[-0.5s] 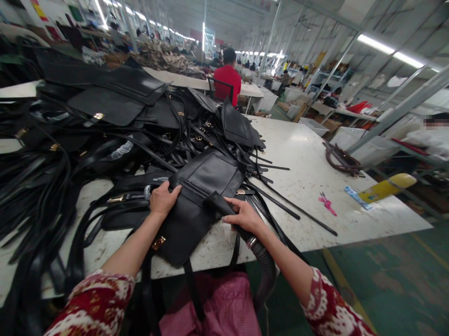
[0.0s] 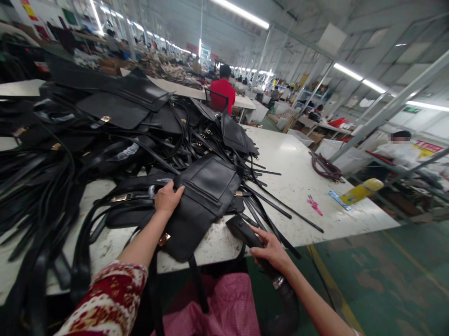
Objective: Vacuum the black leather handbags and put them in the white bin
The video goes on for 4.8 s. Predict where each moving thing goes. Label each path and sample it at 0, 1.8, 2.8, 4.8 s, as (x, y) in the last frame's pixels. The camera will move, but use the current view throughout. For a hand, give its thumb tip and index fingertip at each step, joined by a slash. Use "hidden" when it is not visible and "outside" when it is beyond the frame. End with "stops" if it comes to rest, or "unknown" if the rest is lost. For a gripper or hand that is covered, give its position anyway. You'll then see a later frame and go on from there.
black vacuum nozzle with grey hose: (258, 248) (256, 243) (280, 271) hidden
black leather handbag: (200, 203) (199, 195) (210, 206) (140, 117)
black leather handbag: (132, 208) (132, 208) (132, 208) (187, 197)
left hand: (184, 187)/(176, 190) (184, 174)/(179, 175) (210, 229)/(210, 233) (181, 189)/(183, 177)
right hand: (251, 252)/(248, 227) (250, 245)/(248, 219) (276, 275)/(276, 251) unknown

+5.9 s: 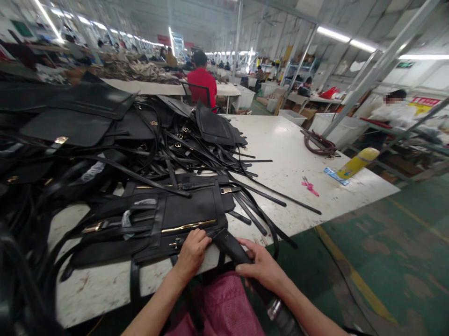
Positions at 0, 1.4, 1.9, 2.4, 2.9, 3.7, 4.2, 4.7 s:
black vacuum nozzle with grey hose: (247, 267) (248, 199) (248, 210) (259, 217) (225, 219) (192, 221) (183, 308) (178, 277)
black leather handbag: (160, 224) (166, 243) (163, 245) (164, 241) (170, 251) (169, 260) hidden hidden
left hand: (206, 241)/(211, 243) (210, 274)/(217, 271) (213, 266)/(225, 253) (211, 267)/(225, 254) (221, 283)/(227, 271) (226, 288)/(228, 277) unknown
right hand: (238, 271)/(233, 241) (238, 188)/(238, 178) (238, 202)/(235, 195) (253, 210)/(252, 196) (215, 218)/(209, 201) (179, 220)/(180, 207) (175, 325)/(156, 291) (166, 291)/(160, 253)

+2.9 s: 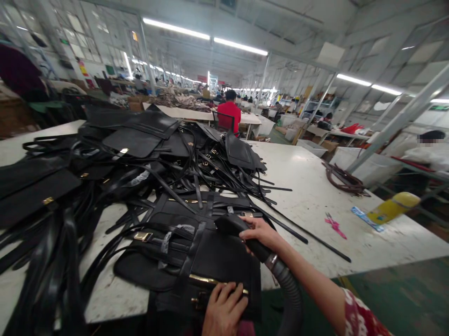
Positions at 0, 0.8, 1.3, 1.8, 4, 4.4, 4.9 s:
black vacuum nozzle with grey hose: (250, 241) (218, 237) (208, 325) (208, 289) (246, 282) (270, 225) (268, 222)
black leather handbag: (193, 263) (191, 272) hidden hidden (210, 239) stops
left hand: (240, 313)/(246, 301) (243, 321)/(246, 309) unknown
right hand: (242, 238)/(235, 219) (208, 233)/(207, 221) outside/(183, 299) (197, 300)/(193, 261) (253, 300)/(246, 260) (264, 219)/(259, 209) (261, 213)/(259, 203)

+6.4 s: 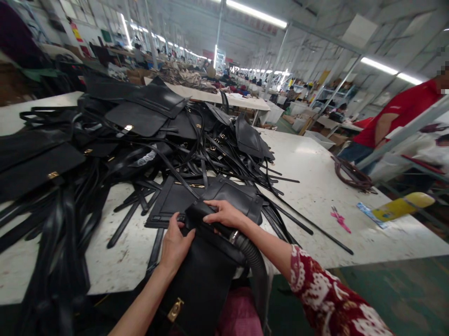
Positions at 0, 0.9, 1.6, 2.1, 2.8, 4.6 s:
black vacuum nozzle with grey hose: (214, 222) (267, 267) (266, 269) (297, 303) (286, 289) (261, 264)
black leather handbag: (207, 250) (209, 241) (210, 240) (214, 244) (217, 244) hidden
left hand: (193, 228)/(180, 213) (199, 225)/(188, 214) (201, 225)/(192, 214) (202, 223)/(191, 213) (224, 270)/(222, 248) unknown
right hand: (207, 221)/(203, 203) (266, 272)/(253, 244) (265, 275)/(251, 246) (295, 313)/(273, 273) (280, 294)/(267, 258) (257, 276)/(249, 241)

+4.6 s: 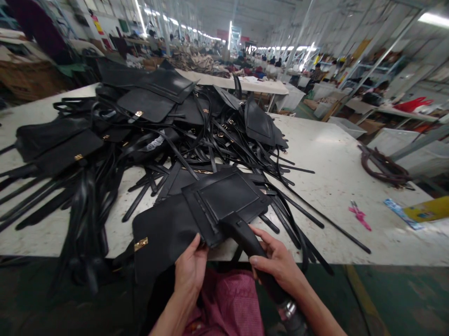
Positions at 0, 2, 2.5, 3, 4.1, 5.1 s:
black vacuum nozzle with grey hose: (256, 250) (241, 232) (236, 240) (241, 251) (244, 289) (237, 270)
right hand: (250, 260)/(247, 227) (229, 230)/(231, 202) (227, 246)/(221, 215) (236, 261)/(228, 226) (250, 315)/(233, 264) (233, 289)/(228, 243)

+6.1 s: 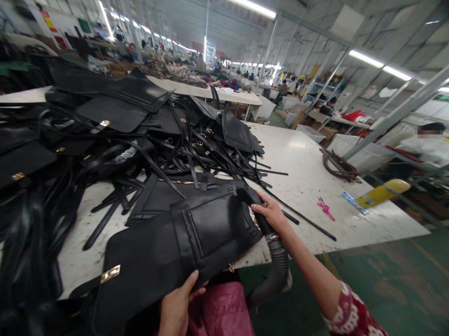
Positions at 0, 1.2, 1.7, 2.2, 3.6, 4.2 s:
black vacuum nozzle with grey hose: (261, 213) (200, 224) (212, 251) (227, 288) (261, 256) (247, 275)
black leather handbag: (181, 243) (177, 259) (177, 262) (181, 247) (120, 93) (136, 104)
black leather handbag: (172, 194) (172, 194) (172, 194) (172, 194) (172, 194) (201, 226)
left hand: (201, 274)/(198, 275) (197, 275)/(206, 298) (195, 279)/(202, 283) (190, 277)/(194, 271) (181, 133)/(174, 122) (185, 253)/(186, 233)
right hand: (250, 206)/(254, 191) (190, 227)/(187, 208) unknown

